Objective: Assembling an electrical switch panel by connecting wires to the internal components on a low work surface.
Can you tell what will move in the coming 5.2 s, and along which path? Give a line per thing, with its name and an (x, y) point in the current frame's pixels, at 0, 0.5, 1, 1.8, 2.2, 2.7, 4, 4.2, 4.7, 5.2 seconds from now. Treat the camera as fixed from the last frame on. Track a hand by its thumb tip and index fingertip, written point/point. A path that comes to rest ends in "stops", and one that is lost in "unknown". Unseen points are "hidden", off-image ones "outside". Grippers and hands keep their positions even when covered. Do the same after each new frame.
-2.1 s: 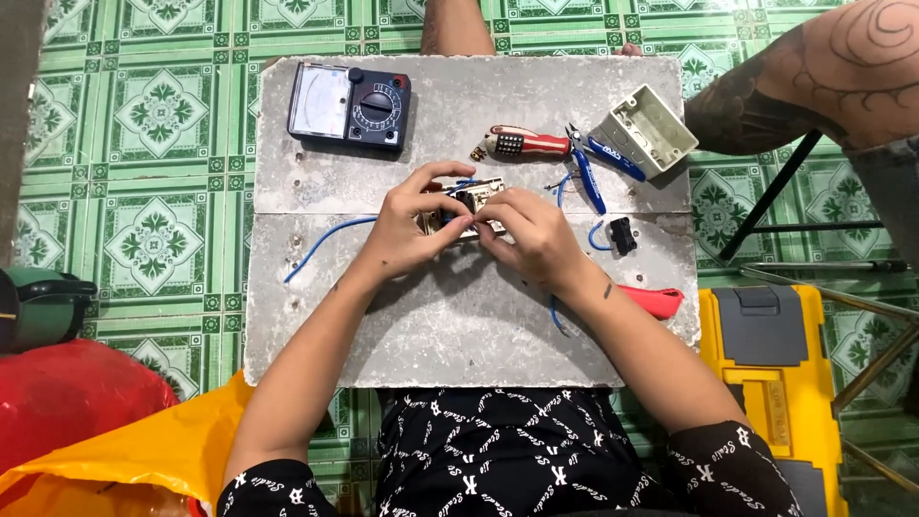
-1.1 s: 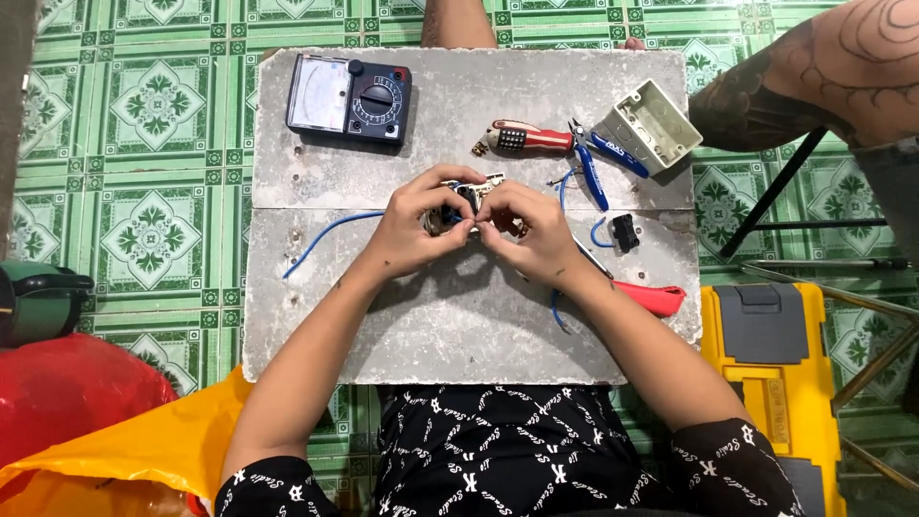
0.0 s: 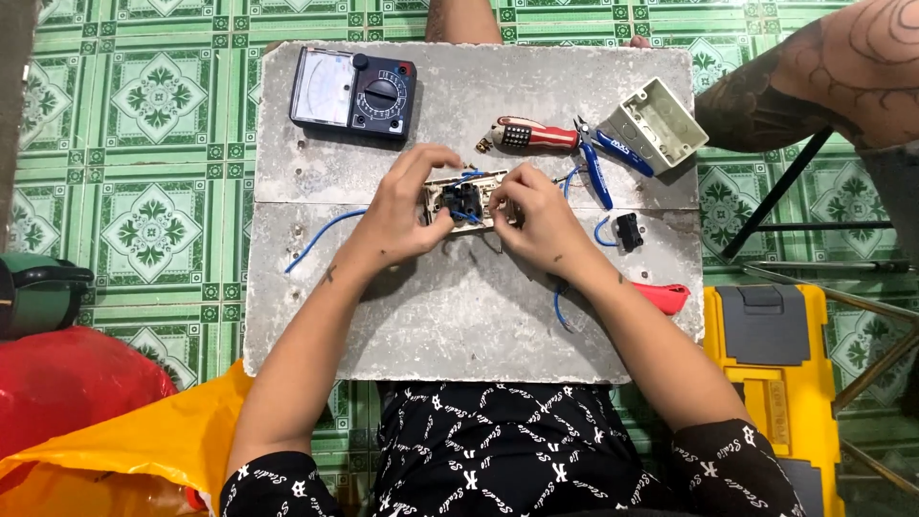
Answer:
left hand: (445, 210)/(461, 167) (457, 230)/(466, 148) (461, 232)/(471, 155) (461, 231)/(472, 157) (462, 230)/(473, 158) (459, 229)/(473, 162) stops
right hand: (497, 216)/(497, 211) (486, 221)/(485, 215) (487, 220)/(485, 215) (490, 225)/(485, 215) (486, 224)/(486, 217) (489, 221)/(487, 219) (486, 222)/(486, 216) (483, 220)/(486, 215) (485, 223)/(486, 217) (506, 257)/(503, 258)

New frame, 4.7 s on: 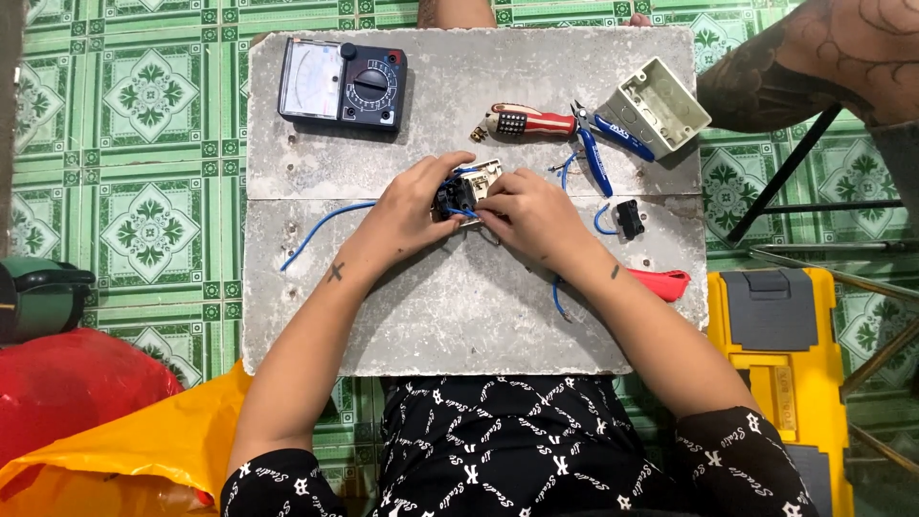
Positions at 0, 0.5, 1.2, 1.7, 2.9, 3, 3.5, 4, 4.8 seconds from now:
left hand: (458, 223)/(473, 156) (454, 222)/(472, 156) (454, 222)/(475, 157) (476, 226)/(486, 192) (459, 216)/(475, 174) (445, 223)/(473, 167) (453, 230)/(483, 157) (459, 225)/(473, 144) (457, 226)/(477, 146)
right hand: (484, 215)/(485, 209) (505, 249)/(503, 250) (503, 230)/(502, 224) (492, 215)/(518, 230) (496, 202)/(497, 208) (491, 207)/(491, 209) (486, 220)/(482, 216) stops

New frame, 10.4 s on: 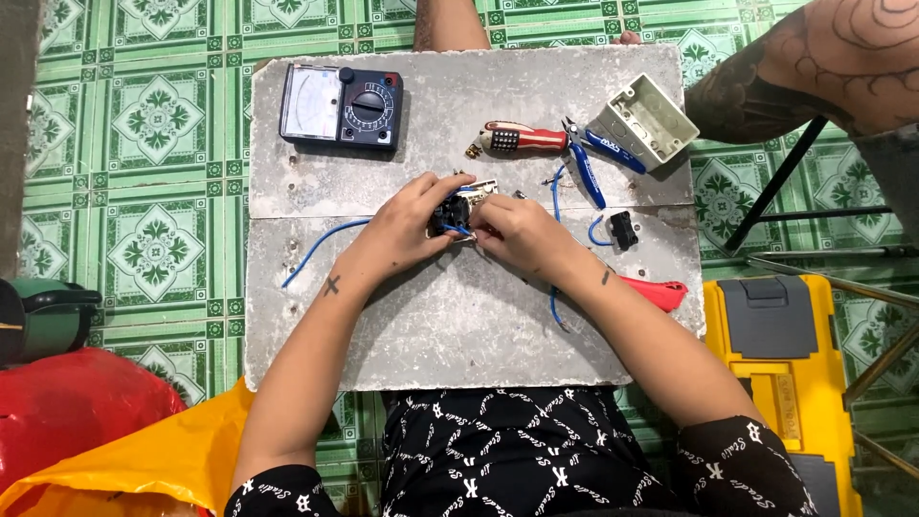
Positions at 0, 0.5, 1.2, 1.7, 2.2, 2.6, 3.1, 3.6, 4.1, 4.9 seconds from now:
white switch panel with black modules and blue wires: (459, 211) (460, 211) (461, 212) (460, 211) (459, 211) (459, 210) (460, 214) (466, 219) (467, 219) (473, 228)
thin metal screwdriver shaft: (564, 233) (564, 233) (564, 233) (564, 233) (564, 233) (564, 233) (564, 233) (551, 220) (542, 211) (496, 232)
left hand: (451, 240)/(471, 175) (452, 239)/(471, 176) (451, 239)/(472, 176) (451, 240)/(471, 177) (451, 240)/(472, 177) (450, 238)/(471, 175) (453, 241)/(473, 183) (454, 245)/(474, 187) (457, 245)/(470, 173) (473, 250)/(486, 184)
right hand: (478, 232)/(483, 229) (478, 235)/(483, 230) (471, 234)/(481, 231) (474, 232)/(481, 230) (468, 234)/(480, 230) (468, 232)/(480, 229) (472, 240)/(476, 233) (540, 207)/(537, 195) (553, 221)/(559, 216) (492, 233)/(487, 228)

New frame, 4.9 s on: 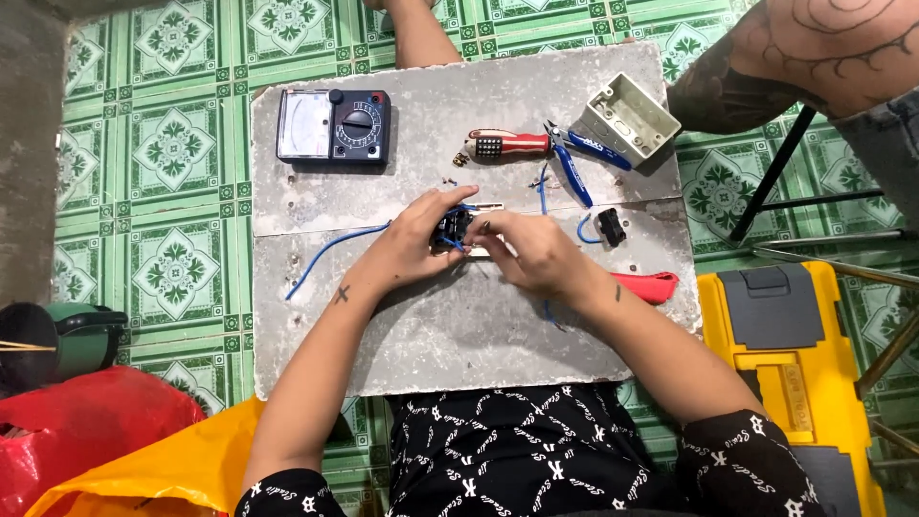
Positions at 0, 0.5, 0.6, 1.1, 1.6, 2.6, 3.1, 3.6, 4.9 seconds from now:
thin metal screwdriver shaft: (481, 230) (479, 229) (479, 230) (476, 230) (479, 234) (480, 237) (481, 234) (487, 234) (503, 238)
right hand: (479, 232)/(473, 228) (473, 232)/(468, 225) (471, 233)/(467, 227) (464, 234)/(473, 230) (461, 239)/(459, 238) (471, 237)/(465, 225) (471, 239)/(472, 231) (474, 238)/(470, 239) (484, 240)/(476, 241)

